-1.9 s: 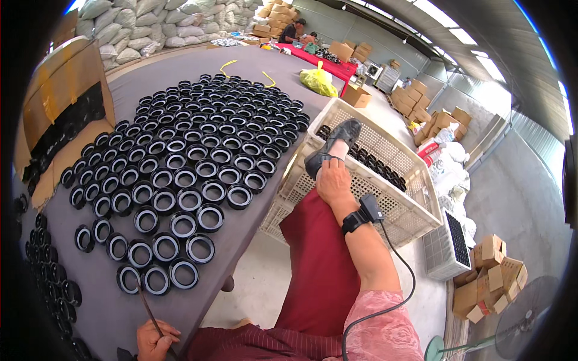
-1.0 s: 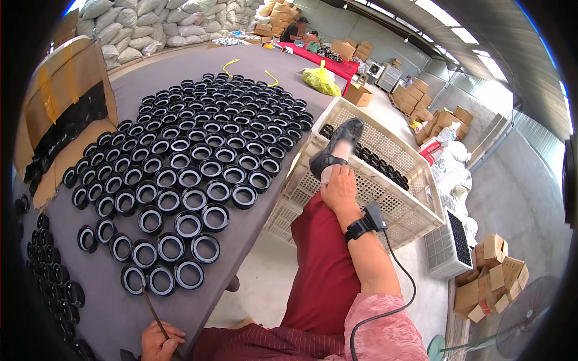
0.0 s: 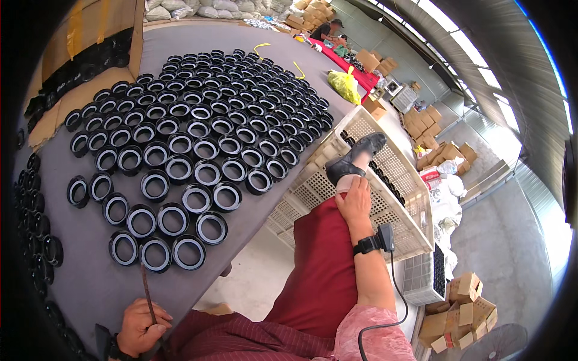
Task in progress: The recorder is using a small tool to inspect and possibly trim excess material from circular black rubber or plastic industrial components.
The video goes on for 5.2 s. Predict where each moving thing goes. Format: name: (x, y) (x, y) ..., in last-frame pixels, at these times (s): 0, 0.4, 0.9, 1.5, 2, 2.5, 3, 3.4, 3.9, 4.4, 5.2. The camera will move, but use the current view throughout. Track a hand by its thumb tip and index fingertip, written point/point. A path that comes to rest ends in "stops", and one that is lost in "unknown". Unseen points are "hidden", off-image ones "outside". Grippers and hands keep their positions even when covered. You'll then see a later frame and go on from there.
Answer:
thin metal file: (150, 304) (149, 303) (149, 302) (147, 300) (143, 300) (138, 298) (131, 291) (136, 296) stops
right hand: (340, 193)/(354, 182) (340, 196)/(357, 184) (339, 193)/(352, 180) (364, 210)/(366, 204) (362, 180)/(363, 180) (357, 165)/(359, 161) (358, 166)/(364, 168) (358, 175)/(363, 167) (357, 176)/(360, 167) (358, 183)/(363, 168) (358, 185)/(363, 171)

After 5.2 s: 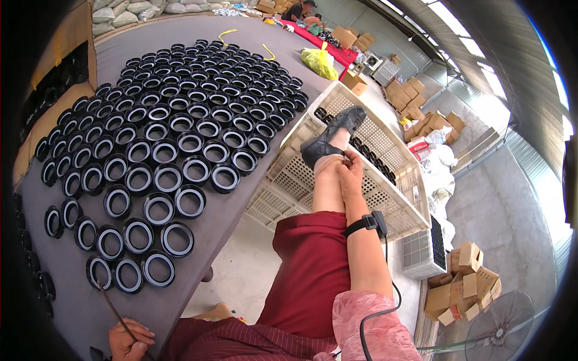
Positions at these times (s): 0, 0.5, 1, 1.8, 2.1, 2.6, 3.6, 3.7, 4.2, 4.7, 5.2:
thin metal file: (120, 319) (124, 321) (129, 319) (128, 308) (136, 304) (151, 297) (154, 316) (152, 316) (141, 325) (127, 321) (126, 320)
left hand: (147, 344)/(151, 344) (146, 343)/(152, 344) (149, 343)/(153, 343) (141, 328)/(147, 329) (151, 324)/(151, 325) (159, 310)/(165, 310) (165, 338)/(163, 334) (165, 341)/(163, 337) (161, 345)/(163, 343) (155, 342)/(156, 340) (154, 342)/(156, 339)
right hand: (340, 166)/(344, 151) (337, 168)/(337, 167) (344, 192)/(345, 191) (275, 251)/(282, 243) (244, 296)/(248, 286) (188, 286)/(188, 281) (190, 309)/(194, 307) (189, 310)/(194, 309) (188, 315)/(194, 315) (188, 320)/(195, 324) (186, 321)/(190, 320)

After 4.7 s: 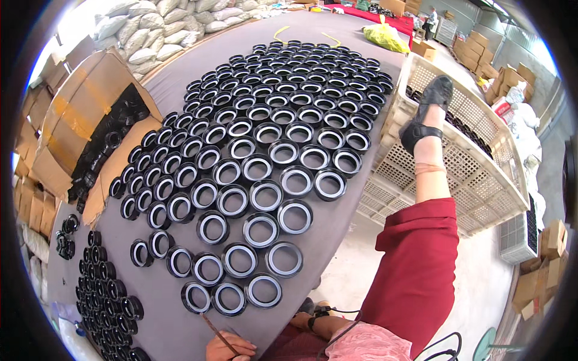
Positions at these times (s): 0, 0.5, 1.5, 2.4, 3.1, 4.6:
thin metal file: (223, 338) (222, 338) (225, 338) hidden hidden (290, 313)
black plastic ring: (196, 298) (196, 298) (196, 298) (196, 298) (196, 298) (207, 285)
left hand: (251, 357)/(252, 354) (249, 357)/(252, 353) (251, 358)/(252, 353) (260, 348)/(253, 343) (258, 307)/(267, 303) (221, 292)/(180, 269)
right hand: (286, 320)/(292, 322) (284, 320)/(288, 319) (287, 318)/(289, 315) (279, 292)/(279, 285) (238, 321)/(232, 309) (251, 322)/(250, 318)

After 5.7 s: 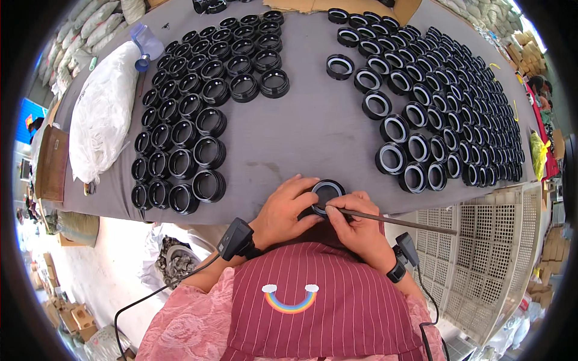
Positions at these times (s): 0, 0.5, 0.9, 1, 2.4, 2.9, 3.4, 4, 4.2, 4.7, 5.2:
thin metal file: (388, 220) (405, 203) (379, 224) (400, 209) (395, 205) (410, 203) (408, 197) (442, 216) (420, 211) (404, 208) (417, 207)
black plastic ring: (327, 197) (328, 198) (328, 198) (329, 199) (285, 151) (285, 151) (285, 151) (285, 151) (279, 147) (283, 151) (283, 151)
black plastic ring: (391, 159) (391, 159) (391, 159) (391, 159) (333, 190) (335, 192) (337, 193) (338, 160) (322, 145) (319, 140) (319, 140)
black plastic ring: (414, 178) (414, 178) (414, 178) (414, 178) (414, 178) (414, 178) (414, 178) (411, 177) (375, 181) (350, 189) (350, 188)
left hand: (315, 219)/(315, 200) (321, 222)/(317, 204) (320, 220)/(315, 205) (321, 218)/(315, 204) (323, 215)/(322, 198) (325, 213)/(322, 198) (328, 212)/(322, 199) (329, 188)/(337, 168) (315, 167)/(320, 142) (340, 213)/(339, 193) (340, 209)/(337, 198)
right hand: (330, 209)/(332, 209) (349, 201)/(351, 200) (331, 198)/(332, 197) (347, 196)/(347, 197) (349, 201)/(344, 201) (358, 194)/(356, 193) (371, 189)/(367, 190) (411, 187)/(411, 184) (377, 191)/(376, 188) (367, 201)/(362, 202) (369, 183)/(368, 183)

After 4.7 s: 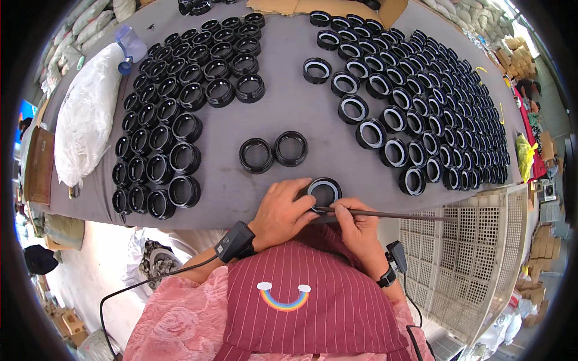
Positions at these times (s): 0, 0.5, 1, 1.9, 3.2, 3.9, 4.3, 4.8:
thin metal file: (379, 214) (392, 213) (383, 189) (398, 151) (386, 216) (384, 197) (380, 201) (382, 202)
black plastic ring: (256, 155) (256, 155) (256, 155) (256, 155) (256, 155) (256, 155) (251, 160) (223, 149)
black plastic ring: (291, 148) (291, 148) (291, 148) (291, 148) (291, 148) (291, 148) (289, 138) (252, 119)
black plastic ring: (323, 195) (323, 194) (321, 192) (249, 126) (249, 126) (249, 126) (248, 126) (221, 119)
black plastic ring: (370, 134) (370, 134) (370, 134) (345, 161) (331, 194) (305, 194) (299, 175) (267, 150)
left hand: (314, 218)/(312, 199) (313, 215)/(311, 204) (315, 213)/(313, 175) (295, 194)/(293, 163) (320, 216)/(322, 186) (317, 205)/(311, 177) (317, 189)/(307, 147) (287, 160)/(272, 126)
right hand: (340, 207)/(336, 208) (343, 189)/(342, 189) (339, 192)/(333, 197) (353, 159)/(352, 163) (337, 200)/(335, 201) (370, 191)/(363, 192) (362, 196)/(355, 197) (362, 198)/(356, 198)

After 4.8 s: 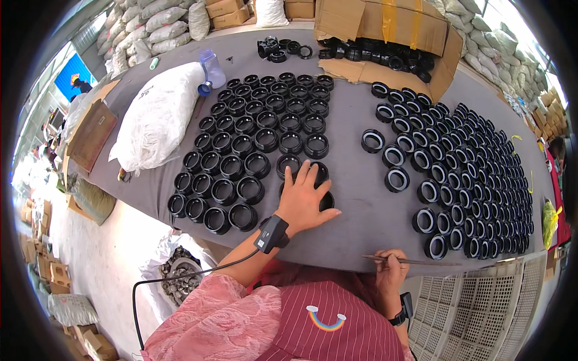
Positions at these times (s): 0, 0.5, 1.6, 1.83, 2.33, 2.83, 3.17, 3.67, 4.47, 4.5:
thin metal file: (406, 261) (405, 262) (409, 264) (404, 262) (411, 266) (426, 279) (413, 283) (410, 286) (403, 283) (404, 282)
black plastic ring: (323, 201) (316, 195) (309, 192) stops
black plastic ring: (372, 141) (372, 141) (370, 138) (373, 138) (359, 143) (351, 212) (357, 230) (343, 254) stops
black plastic ring: (393, 156) (393, 156) (394, 155) (394, 157) (381, 154) (376, 232) (385, 239) stops
left hand: (336, 213)/(330, 182) (324, 203)/(329, 182) (400, 164)/(394, 143) (402, 172)/(392, 153) (382, 165)/(380, 159) (358, 241)/(366, 230) (353, 251)/(362, 211) (334, 272)/(345, 237) (330, 271)/(332, 258) (331, 271)/(332, 259)
right hand: (391, 256)/(385, 255) (391, 258)/(385, 257) (384, 259)/(379, 259) (392, 256)/(388, 255) (385, 261)/(379, 260) (403, 256)/(398, 253) (379, 268)/(374, 267) (376, 267)/(374, 265) (359, 261)/(359, 261) (361, 259)/(361, 260)

